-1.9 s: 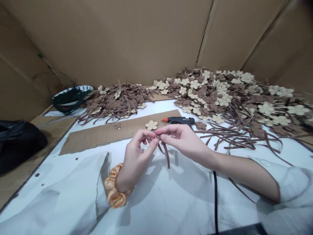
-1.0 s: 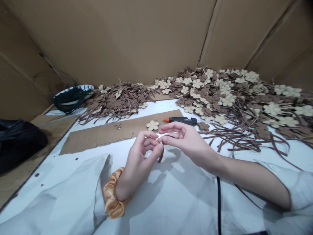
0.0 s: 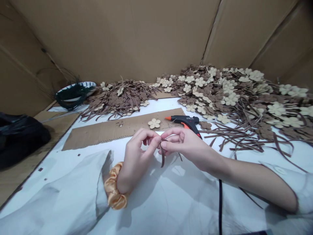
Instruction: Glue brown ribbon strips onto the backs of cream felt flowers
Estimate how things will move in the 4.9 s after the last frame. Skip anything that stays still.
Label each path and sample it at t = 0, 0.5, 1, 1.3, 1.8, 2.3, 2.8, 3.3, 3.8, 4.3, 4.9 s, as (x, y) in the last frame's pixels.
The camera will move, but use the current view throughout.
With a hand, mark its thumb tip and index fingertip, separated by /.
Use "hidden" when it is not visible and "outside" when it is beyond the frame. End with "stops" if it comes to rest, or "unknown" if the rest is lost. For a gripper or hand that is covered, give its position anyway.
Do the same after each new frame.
left hand: (158, 137)/(159, 143) (157, 135)/(160, 140) (158, 137)/(157, 144) (157, 132)/(156, 139) (156, 131)/(154, 138) (156, 131)/(154, 138) (156, 130)/(154, 137) (156, 131)/(154, 138) (155, 131)/(154, 137) (156, 130)/(155, 137) (159, 140)/(159, 148)
right hand: (159, 145)/(160, 139) (159, 146)/(163, 150) (160, 146)/(160, 149) (161, 150)/(160, 155) (162, 152)/(161, 157) (159, 155)/(159, 160) (157, 160)/(159, 163) (159, 162)/(160, 162) (162, 160)/(162, 163) (167, 157)/(167, 161) (164, 151)/(163, 150)

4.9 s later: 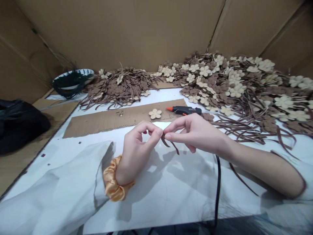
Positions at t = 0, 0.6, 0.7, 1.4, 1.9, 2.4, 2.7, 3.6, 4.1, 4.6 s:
left hand: (159, 129)/(159, 137) (163, 132)/(161, 140) (163, 132)/(162, 140) (163, 131)/(164, 133) (161, 132)/(161, 139) (159, 131)/(158, 139) (159, 131)/(159, 138) (159, 130)/(158, 138) (147, 111)/(153, 105) (155, 124)/(158, 115)
right hand: (164, 140)/(163, 140) (161, 144)/(168, 142) (162, 143)/(168, 142) (168, 140)/(170, 141) (166, 140)/(168, 140) (165, 140)/(163, 140) (164, 136)/(165, 140) (164, 136)/(165, 139) (166, 130)/(169, 133) (167, 131)/(169, 135)

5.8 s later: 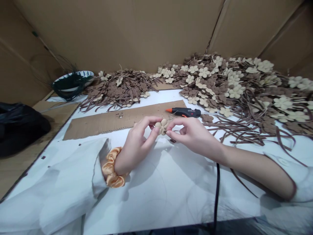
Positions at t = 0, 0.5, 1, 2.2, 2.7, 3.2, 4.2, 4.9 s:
cream felt flower: (162, 127) (162, 128) (165, 129) (167, 130) (168, 131) (168, 132) (166, 131) (165, 132)
left hand: (158, 128)/(161, 121) (160, 132)/(161, 127) (161, 133)/(163, 128) (165, 135)/(166, 129) (165, 133)/(163, 128) (164, 133)/(162, 128) (163, 133)/(160, 128) (163, 131)/(160, 128)
right hand: (168, 133)/(168, 136) (168, 133)/(168, 136) (169, 132)/(169, 136) (169, 134)/(173, 137) (168, 134)/(168, 128) (169, 134)/(170, 131) (166, 135)/(169, 133) (166, 135)/(167, 134)

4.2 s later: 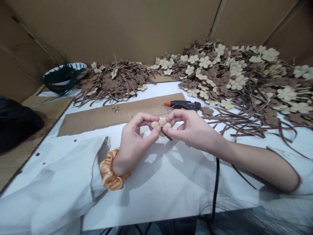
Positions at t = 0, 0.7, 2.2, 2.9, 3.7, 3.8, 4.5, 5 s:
brown ribbon strip: (167, 135) (168, 136) (174, 135) (175, 128) (174, 130) (173, 131) (162, 131) (164, 127)
cream felt flower: (161, 125) (161, 125) (162, 123) (164, 114) (162, 116) (161, 118) (154, 122) (151, 124)
left hand: (160, 127)/(157, 122) (161, 125)/(157, 122) (153, 118)/(155, 115) (76, 60)/(88, 82) (142, 102)/(141, 116) (151, 109)/(151, 119) (157, 121)/(150, 132) (154, 124)/(147, 134)
right hand: (164, 130)/(166, 127) (163, 129)/(165, 128) (164, 129)/(165, 129) (165, 118)/(166, 120) (164, 122)/(164, 123) (164, 124)/(163, 125) (162, 125)/(158, 124) (160, 132)/(157, 129)

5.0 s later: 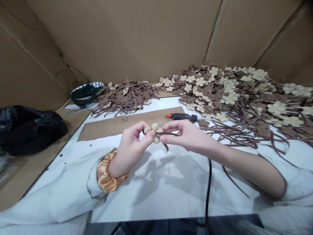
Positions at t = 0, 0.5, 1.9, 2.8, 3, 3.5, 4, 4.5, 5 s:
brown ribbon strip: (163, 135) (165, 132) (159, 128) (167, 132) (164, 138) (159, 141) stops
cream felt flower: (153, 133) (157, 129) (149, 132) (167, 136) (166, 147) (160, 152) (161, 155) stops
left hand: (156, 132)/(150, 140) (156, 129)/(155, 141) (150, 130)/(148, 140) (167, 144)/(167, 132) (172, 143)/(173, 145) (166, 138)/(168, 141) (163, 134)/(167, 134) stops
right hand: (160, 138)/(159, 136) (162, 135)/(163, 137) (166, 124)/(165, 125) (167, 129)/(165, 131) (166, 134)/(164, 138) (189, 110)/(190, 117) (200, 115)/(201, 120) (197, 118)/(199, 125) (214, 107)/(214, 113)

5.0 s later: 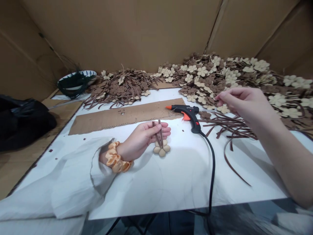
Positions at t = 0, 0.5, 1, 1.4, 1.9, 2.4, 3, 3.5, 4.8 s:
brown ribbon strip: (159, 134) (160, 130) (170, 129) (176, 130) (188, 128) (167, 115) (161, 96) (154, 87) (108, 72)
cream felt flower: (162, 148) (164, 143) (177, 142) (181, 141) (172, 127) (162, 99) (162, 80) (150, 73) (93, 50)
left hand: (163, 126)/(167, 126) (162, 119)/(168, 120) (173, 115)/(178, 116) (166, 115)/(172, 121) (170, 131)/(172, 125) (155, 98)/(158, 94) (164, 76)/(163, 76) (148, 70)/(150, 70) (96, 58)/(91, 44)
right hand: (218, 96)/(217, 104) (182, 137)/(180, 133) (175, 143)/(173, 148) (180, 142)/(184, 146) (180, 135)/(173, 127) (164, 109)/(164, 108) (165, 93)/(165, 92) (166, 90)/(164, 90) (190, 124)/(194, 127)

